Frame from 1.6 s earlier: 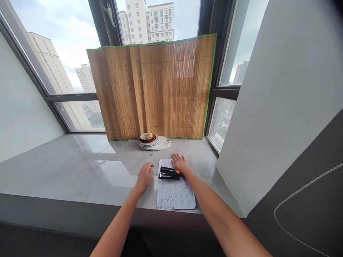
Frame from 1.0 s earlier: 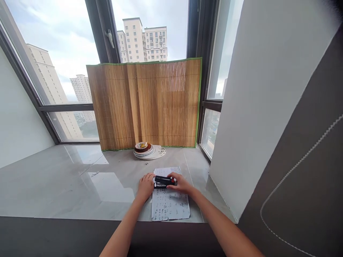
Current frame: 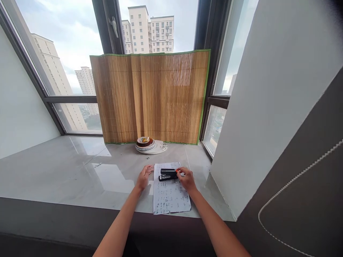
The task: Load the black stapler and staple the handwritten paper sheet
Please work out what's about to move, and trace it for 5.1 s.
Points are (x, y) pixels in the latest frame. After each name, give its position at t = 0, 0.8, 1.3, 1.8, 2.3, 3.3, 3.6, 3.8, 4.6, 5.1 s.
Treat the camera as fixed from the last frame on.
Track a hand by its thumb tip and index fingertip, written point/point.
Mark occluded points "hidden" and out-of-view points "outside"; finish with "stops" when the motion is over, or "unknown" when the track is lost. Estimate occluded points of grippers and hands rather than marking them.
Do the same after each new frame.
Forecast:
small strip of staples: hidden hidden hidden hidden hidden hidden hidden (177, 163) (188, 159) (186, 161)
left hand: (149, 167)/(153, 166) (152, 169)/(154, 169) (149, 167)/(151, 165) (153, 170)/(156, 168) (154, 171)/(155, 170) (161, 182)/(160, 179) (159, 178)/(158, 178) (158, 175)/(152, 184) (147, 165)/(149, 163) (147, 166)/(152, 165)
right hand: (178, 172)/(176, 173) (174, 169)/(173, 168) (174, 173)/(171, 171) (172, 177)/(166, 179) (178, 172)/(174, 171) (165, 184)/(157, 186) (169, 180)/(164, 182) (180, 165)/(177, 165) (191, 160)/(190, 161) (189, 162)/(188, 162)

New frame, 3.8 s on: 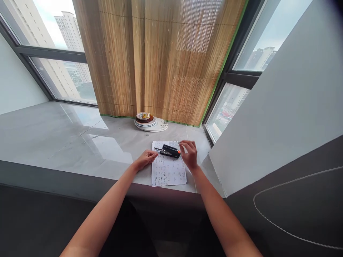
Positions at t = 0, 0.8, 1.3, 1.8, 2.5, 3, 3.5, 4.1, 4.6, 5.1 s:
small strip of staples: (147, 135) (147, 135) (148, 139) (149, 144) (156, 147) hidden hidden hidden hidden hidden
small strip of staples: (179, 143) (188, 140) stops
left hand: (158, 153)/(151, 161) (146, 142)/(148, 141) (146, 142)/(150, 142) (146, 145)/(150, 145) (155, 148)/(157, 148) (159, 148)/(160, 148) (162, 149)/(162, 149) (162, 150)/(163, 148) (162, 151)/(163, 153) (163, 153)/(163, 155)
right hand: (182, 145)/(178, 146) (191, 141)/(190, 142) (188, 143)/(187, 143) (188, 143)/(186, 142) (176, 144)/(176, 147) (169, 153)/(166, 146) (168, 152)/(166, 146) (172, 151)/(171, 145) (176, 153)/(174, 147) (173, 154)/(171, 149)

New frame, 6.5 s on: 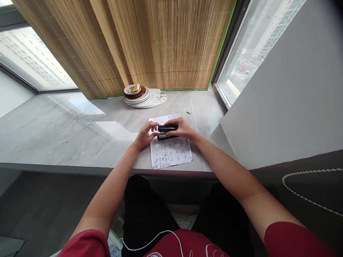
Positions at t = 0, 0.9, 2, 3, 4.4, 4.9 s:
black stapler with orange button: (168, 131) (186, 119) (195, 134) (191, 133) stops
left hand: (159, 132)/(159, 126) (161, 132)/(160, 132) (175, 149)/(186, 145) (178, 151)/(191, 144) (180, 151)/(190, 142) unknown
right hand: (165, 134)/(163, 128) (183, 121)/(186, 116) (194, 135)/(191, 129) (192, 135)/(185, 128) (191, 135)/(182, 130) (191, 135)/(182, 131)

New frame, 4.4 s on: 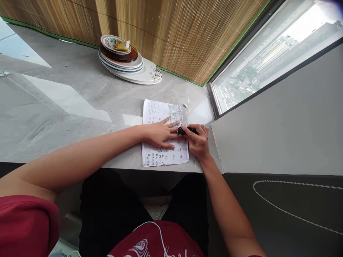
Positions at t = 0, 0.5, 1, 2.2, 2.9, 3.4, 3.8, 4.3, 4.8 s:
black stapler with orange button: (187, 131) (187, 132) (185, 132) (196, 129) (176, 114) (162, 122) stops
handwritten paper sheet: (164, 134) (164, 134) (164, 134) (167, 137) (167, 137) (176, 139) (135, 135) (159, 140) (159, 140)
right hand: (187, 133)/(180, 126) (188, 133)/(179, 126) (187, 135)/(177, 127) (196, 128)/(200, 125) (174, 121)/(178, 114) (184, 109)/(182, 102) (142, 98)/(143, 88) (144, 99)/(148, 88) (163, 108)/(164, 99)

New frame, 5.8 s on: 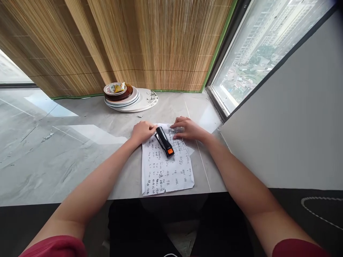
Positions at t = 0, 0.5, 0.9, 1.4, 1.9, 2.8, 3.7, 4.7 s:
right hand: (173, 138)/(169, 129) (173, 127)/(172, 127) (175, 136)/(171, 130) (179, 137)/(178, 136) (177, 140)/(176, 139) (178, 148)/(165, 128) (172, 135)/(169, 131) (171, 132)/(173, 133)

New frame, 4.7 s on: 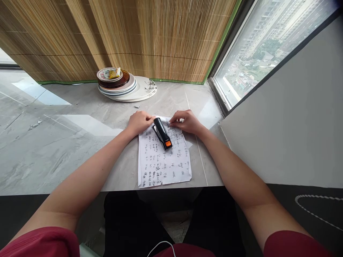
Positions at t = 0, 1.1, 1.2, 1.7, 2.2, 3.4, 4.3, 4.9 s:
black stapler with orange button: (162, 133) (162, 133) (162, 133) (160, 128) (169, 117) (167, 119) stops
left hand: (155, 118)/(151, 127) (154, 119)/(151, 125) (155, 120)/(153, 123) (153, 120)/(155, 121) (155, 118)/(156, 119) (147, 115)/(152, 115) (147, 115)/(148, 111) (147, 116)/(149, 111)
right hand: (169, 125)/(171, 125) (173, 121)/(173, 121) (170, 120)/(172, 121) (158, 135)/(157, 127) (171, 118)/(166, 111) (183, 112)/(187, 120) (181, 114)/(190, 119) (180, 113)/(188, 119)

